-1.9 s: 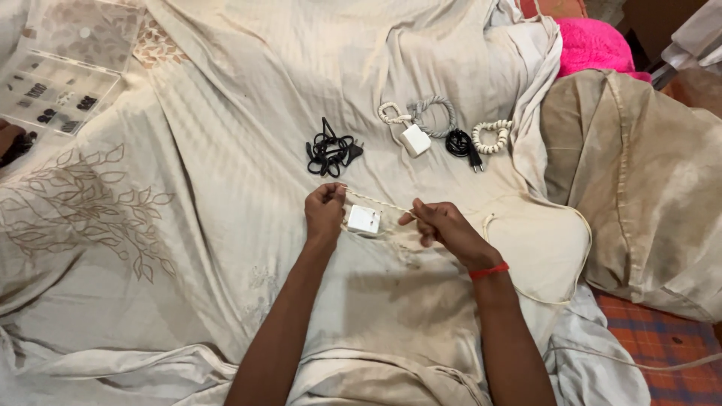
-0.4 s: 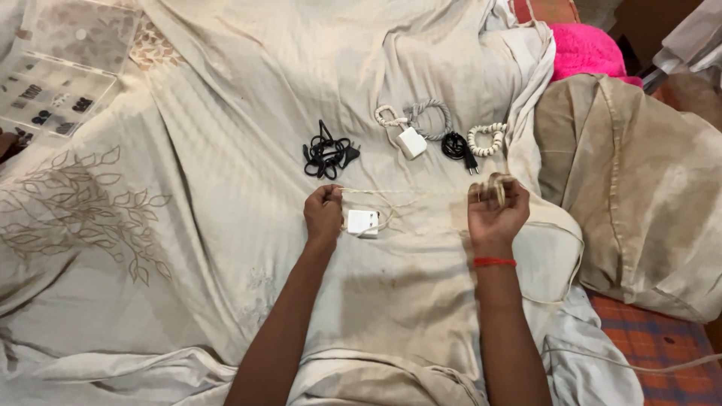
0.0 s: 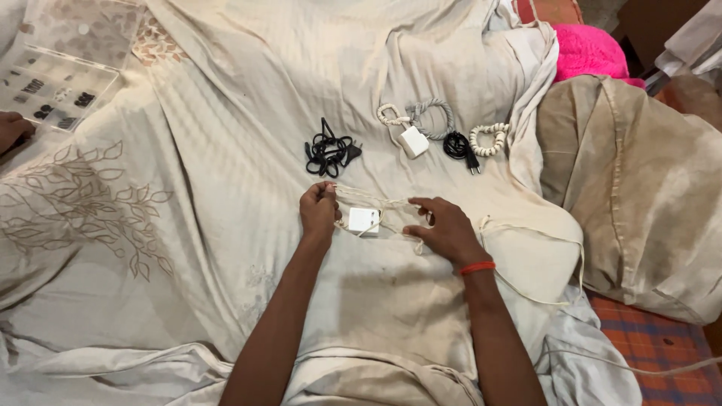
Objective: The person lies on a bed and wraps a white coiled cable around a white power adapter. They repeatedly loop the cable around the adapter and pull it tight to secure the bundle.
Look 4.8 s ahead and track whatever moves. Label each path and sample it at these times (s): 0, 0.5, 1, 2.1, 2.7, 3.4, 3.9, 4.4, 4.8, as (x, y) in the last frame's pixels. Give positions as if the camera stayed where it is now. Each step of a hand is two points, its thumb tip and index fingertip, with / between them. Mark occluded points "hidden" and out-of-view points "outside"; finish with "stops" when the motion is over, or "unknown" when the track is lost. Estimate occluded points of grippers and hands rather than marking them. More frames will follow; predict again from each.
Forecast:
left hand: (331, 185)/(336, 187) (330, 184)/(336, 186) (324, 184)/(329, 185) (322, 183)/(328, 184) (326, 183)/(331, 184) (329, 184)/(334, 185) (341, 189)/(346, 189) (348, 192)/(349, 191) (363, 208)/(365, 202)
right hand: (407, 225)/(413, 202) (420, 200)/(421, 195) (541, 194)/(543, 193) (523, 182)/(531, 179) (438, 198)/(444, 184) (442, 179)/(437, 180) (445, 189)/(458, 181) (362, 216)/(366, 210) (380, 206)/(379, 201)

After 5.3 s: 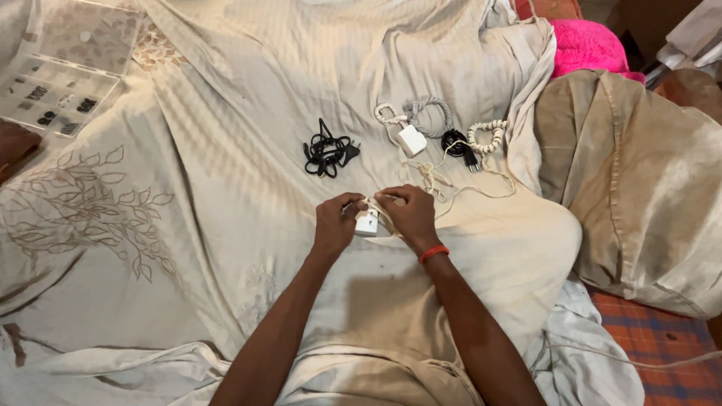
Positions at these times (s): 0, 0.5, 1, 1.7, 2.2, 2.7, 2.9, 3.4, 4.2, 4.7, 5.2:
left hand: (361, 203)/(362, 198) (363, 204)/(366, 202) (359, 200)/(361, 200) (362, 202)/(362, 202) (369, 207)/(369, 200) (370, 206)/(371, 200) (365, 203)/(366, 202) (355, 194)/(356, 196) (320, 183)/(328, 184) (309, 178)/(316, 180) (315, 179)/(323, 181)
right hand: (378, 198)/(382, 195) (378, 206)/(382, 204) (369, 212)/(373, 199) (369, 208)/(370, 200) (372, 208)/(369, 215) (373, 208)/(374, 219) (373, 208)/(375, 213) (354, 226)/(367, 223) (407, 210)/(395, 218) (409, 223)/(424, 228) (438, 189)/(442, 175)

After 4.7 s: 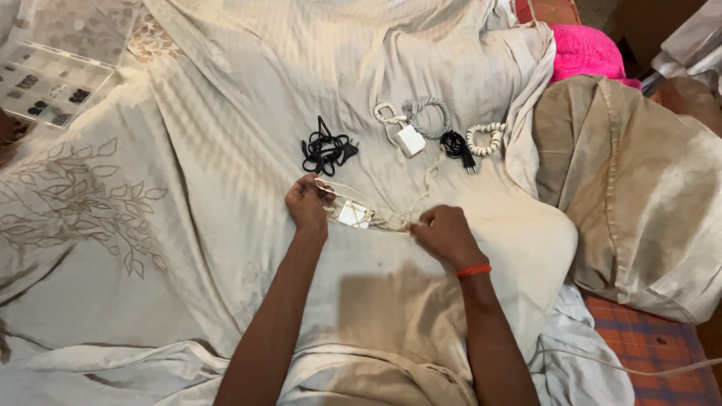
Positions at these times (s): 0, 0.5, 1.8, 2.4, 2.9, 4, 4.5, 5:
left hand: (310, 177)/(317, 178) (316, 178)/(324, 179) (322, 180)/(330, 183) (330, 181)/(337, 184) (325, 180)/(333, 185) (349, 187)/(354, 188) (349, 190)/(354, 186) (358, 201)/(357, 195)
right hand: (410, 223)/(425, 228) (441, 189)/(445, 174) (681, 182)/(669, 185) (377, 219)/(386, 213) (628, 144)/(621, 149) (362, 206)/(360, 197) (358, 202)/(354, 195) (363, 201)/(360, 193)

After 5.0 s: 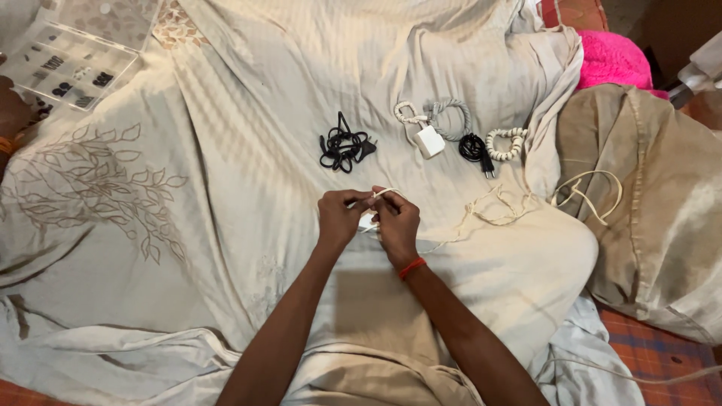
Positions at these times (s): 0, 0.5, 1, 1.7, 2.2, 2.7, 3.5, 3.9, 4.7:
white power adapter with long white cable: (368, 220) (364, 219) (370, 221) (376, 222) (375, 220) (377, 221) (377, 223) (374, 223) (389, 231)
left hand: (370, 198)/(369, 192) (363, 199)/(364, 193) (361, 207)/(371, 200) (372, 203)/(376, 198) (373, 200)/(375, 195) (382, 203)/(375, 196) (375, 202)/(375, 195) (373, 203)/(374, 200) (385, 214)/(389, 212)
right hand: (375, 198)/(372, 190) (367, 207)/(368, 208) (375, 210)/(369, 218) (389, 193)/(390, 189) (388, 192)/(387, 191) (385, 192)/(386, 192) (384, 213)/(376, 195) (380, 207)/(376, 196) (401, 214)/(394, 209)

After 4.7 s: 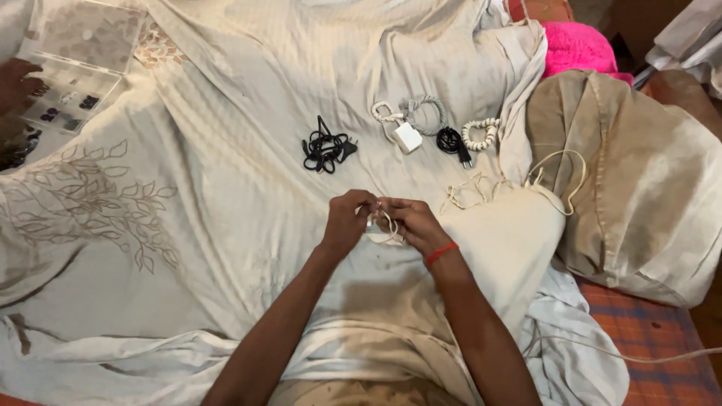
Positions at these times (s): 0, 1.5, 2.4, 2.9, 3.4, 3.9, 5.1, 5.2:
white power adapter with long white cable: (376, 222) (357, 213) (363, 215) (357, 214) stops
left hand: (370, 206)/(373, 204) (337, 185)/(341, 182) (350, 190)/(355, 188) (349, 190)/(356, 187) (349, 194)/(353, 193) (350, 194)/(354, 198) (358, 199)/(352, 199) (347, 195)/(343, 193)
right hand: (386, 206)/(380, 202) (370, 213)/(373, 213) (387, 210)/(381, 211) (366, 204)/(362, 179) (362, 199)/(356, 195) (357, 201)/(355, 192) (359, 199)/(358, 212) (356, 200)/(359, 220)

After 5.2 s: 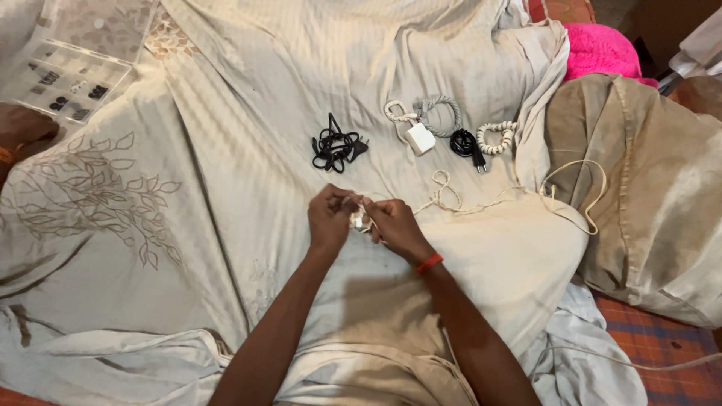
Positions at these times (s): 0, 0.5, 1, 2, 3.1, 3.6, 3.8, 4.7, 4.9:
left hand: (353, 198)/(349, 195) (332, 183)/(328, 186) (320, 179)/(316, 184) (321, 178)/(316, 183) (322, 181)/(317, 186) (325, 181)/(320, 187) (324, 182)/(319, 186) (336, 184)/(333, 188) (340, 187)/(339, 191)
right hand: (362, 204)/(365, 225) (395, 207)/(397, 219) (411, 224)/(411, 202) (443, 195)/(447, 189) (485, 182)/(484, 169) (368, 220)/(371, 211) (400, 205)/(397, 197) (406, 201)/(402, 184) (365, 209)/(363, 195)

